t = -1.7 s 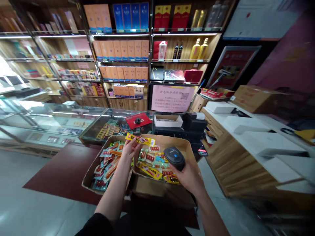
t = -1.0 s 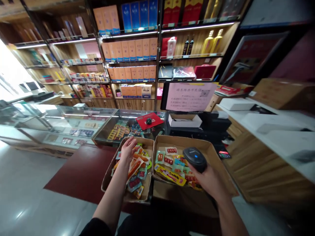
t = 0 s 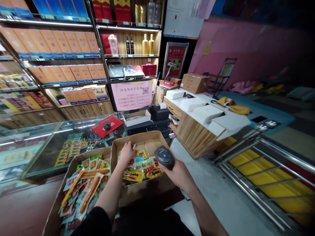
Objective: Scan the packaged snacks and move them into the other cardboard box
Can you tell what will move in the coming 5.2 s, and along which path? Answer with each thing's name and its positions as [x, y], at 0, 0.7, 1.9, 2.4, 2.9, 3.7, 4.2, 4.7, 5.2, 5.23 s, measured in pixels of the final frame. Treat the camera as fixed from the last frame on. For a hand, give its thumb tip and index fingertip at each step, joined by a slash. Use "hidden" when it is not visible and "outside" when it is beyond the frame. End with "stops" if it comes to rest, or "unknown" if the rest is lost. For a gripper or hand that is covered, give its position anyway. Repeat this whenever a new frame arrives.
black barcode scanner: [164, 157] [165, 152] [156, 148] [161, 151] [166, 157] [166, 152] stops
small yellow snack packet: hidden hidden [139, 156] [139, 156] [145, 151] [153, 138] [149, 138] [92, 156] hidden hidden
left hand: [135, 151]/[134, 147] [143, 142]/[139, 141] [86, 160]/[82, 160] [131, 150]/[131, 147] [145, 154]/[145, 150] [154, 138]/[151, 136] [149, 138]/[146, 137] [92, 156]/[89, 156] [126, 154]/[123, 153] [130, 154]/[127, 153]
right hand: [163, 164]/[163, 156] [164, 159]/[162, 153] [154, 154]/[156, 152] [158, 156]/[160, 154] [163, 163]/[164, 155] [161, 156]/[164, 153] stops

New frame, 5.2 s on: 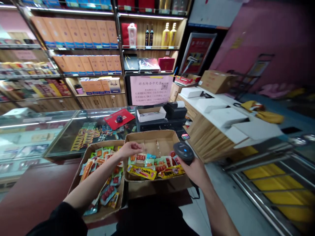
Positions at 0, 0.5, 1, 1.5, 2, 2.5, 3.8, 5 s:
black barcode scanner: [184, 153] [190, 155] [194, 158] [185, 158] [183, 158] [185, 158] [185, 154] [196, 161]
small blue snack packet: hidden hidden hidden [165, 140] [163, 139] [167, 140] [106, 164] [106, 164]
left hand: [144, 151]/[141, 149] [172, 158]/[174, 155] [175, 156]/[175, 155] [166, 143]/[163, 140] [168, 140]/[166, 139] [171, 142]/[167, 138] [118, 152]/[114, 151] unknown
right hand: [179, 157]/[181, 154] [185, 159]/[187, 157] [188, 162]/[190, 160] [181, 163]/[182, 160] [179, 163]/[180, 159] [181, 165]/[183, 160] [181, 159]/[182, 160] [192, 166]/[192, 162]

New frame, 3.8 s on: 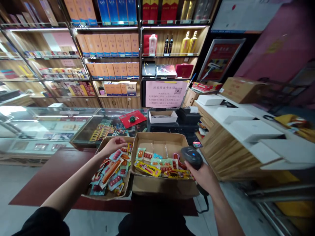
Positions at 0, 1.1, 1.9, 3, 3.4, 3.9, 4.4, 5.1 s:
black barcode scanner: [192, 157] [202, 166] [190, 158] [187, 154] [182, 148] [188, 151] [196, 159] [197, 161]
red snack packet: [177, 159] hidden [171, 136] [157, 135] [107, 144] [105, 155] stops
right hand: [186, 161]/[188, 163] [197, 170]/[198, 167] [186, 163]/[187, 161] [182, 157]/[184, 154] [177, 154]/[180, 154] [182, 156]/[185, 156] [191, 163]/[193, 162] [192, 165]/[193, 164]

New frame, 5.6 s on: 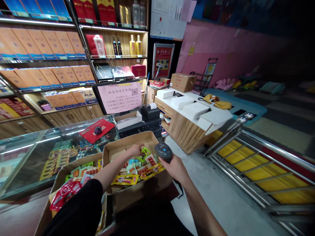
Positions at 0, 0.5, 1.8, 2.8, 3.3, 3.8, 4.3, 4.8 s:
black barcode scanner: [164, 152] [160, 155] [146, 153] [159, 141] [153, 140] [155, 143] [155, 138] [160, 142]
small green snack packet: [145, 151] [141, 147] [85, 170] hidden hidden hidden hidden hidden
small yellow snack packet: hidden hidden hidden hidden hidden [137, 149] [136, 138] [141, 139]
left hand: [143, 156]/[144, 147] [144, 147]/[141, 145] [83, 166]/[82, 165] [147, 155]/[146, 152] [151, 163]/[156, 161] [141, 150]/[139, 148] [137, 137]/[133, 137] [141, 138]/[136, 140]
right hand: [161, 158]/[162, 155] [157, 160]/[159, 158] [141, 159]/[146, 159] [157, 148]/[159, 145] [154, 147]/[153, 143] [155, 152]/[157, 152] [155, 146]/[152, 142] [159, 150]/[157, 147]

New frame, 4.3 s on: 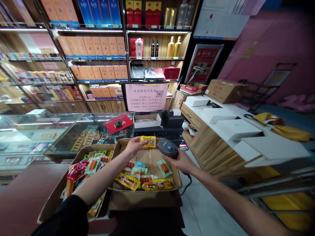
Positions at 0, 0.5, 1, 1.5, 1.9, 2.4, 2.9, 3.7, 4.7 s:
black barcode scanner: [168, 148] [173, 156] [170, 155] [170, 150] [168, 150] [176, 155] [174, 155] [165, 158] [165, 156]
small yellow snack packet: [148, 142] [152, 144] [151, 145] [111, 149] hidden hidden hidden hidden hidden
small green snack packet: [164, 168] [164, 168] [164, 168] [164, 168] [164, 168] [165, 168] [162, 164] [149, 143] [118, 146]
left hand: [149, 141]/[145, 140] [151, 144]/[147, 144] [151, 145]/[147, 143] [110, 149]/[107, 150] [112, 153]/[110, 152] [170, 174]/[167, 165] [166, 169]/[163, 167] [150, 142]/[146, 140] [118, 145]/[114, 145]
right hand: [166, 157]/[164, 151] [169, 164]/[168, 159] [166, 164]/[165, 158] [164, 158]/[165, 157] [163, 159]/[164, 155] [171, 162]/[172, 157] [170, 163]/[170, 158] [161, 165]/[161, 158] unknown

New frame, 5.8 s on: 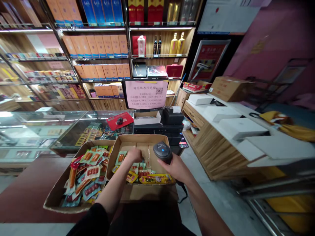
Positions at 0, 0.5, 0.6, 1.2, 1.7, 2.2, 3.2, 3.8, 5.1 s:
black barcode scanner: [163, 153] [165, 152] [165, 152] [164, 152] [165, 152] [162, 150] hidden [161, 161] [158, 162]
small blue snack packet: [142, 154] [145, 148] [145, 145] [147, 139] [139, 139] hidden hidden hidden hidden
left hand: [142, 161]/[141, 157] [145, 142]/[141, 144] [145, 141]/[142, 142] [147, 138]/[143, 138] [138, 137]/[134, 138] [91, 142]/[89, 143] [143, 144]/[141, 142] [146, 145]/[145, 142] [127, 167]/[132, 163]

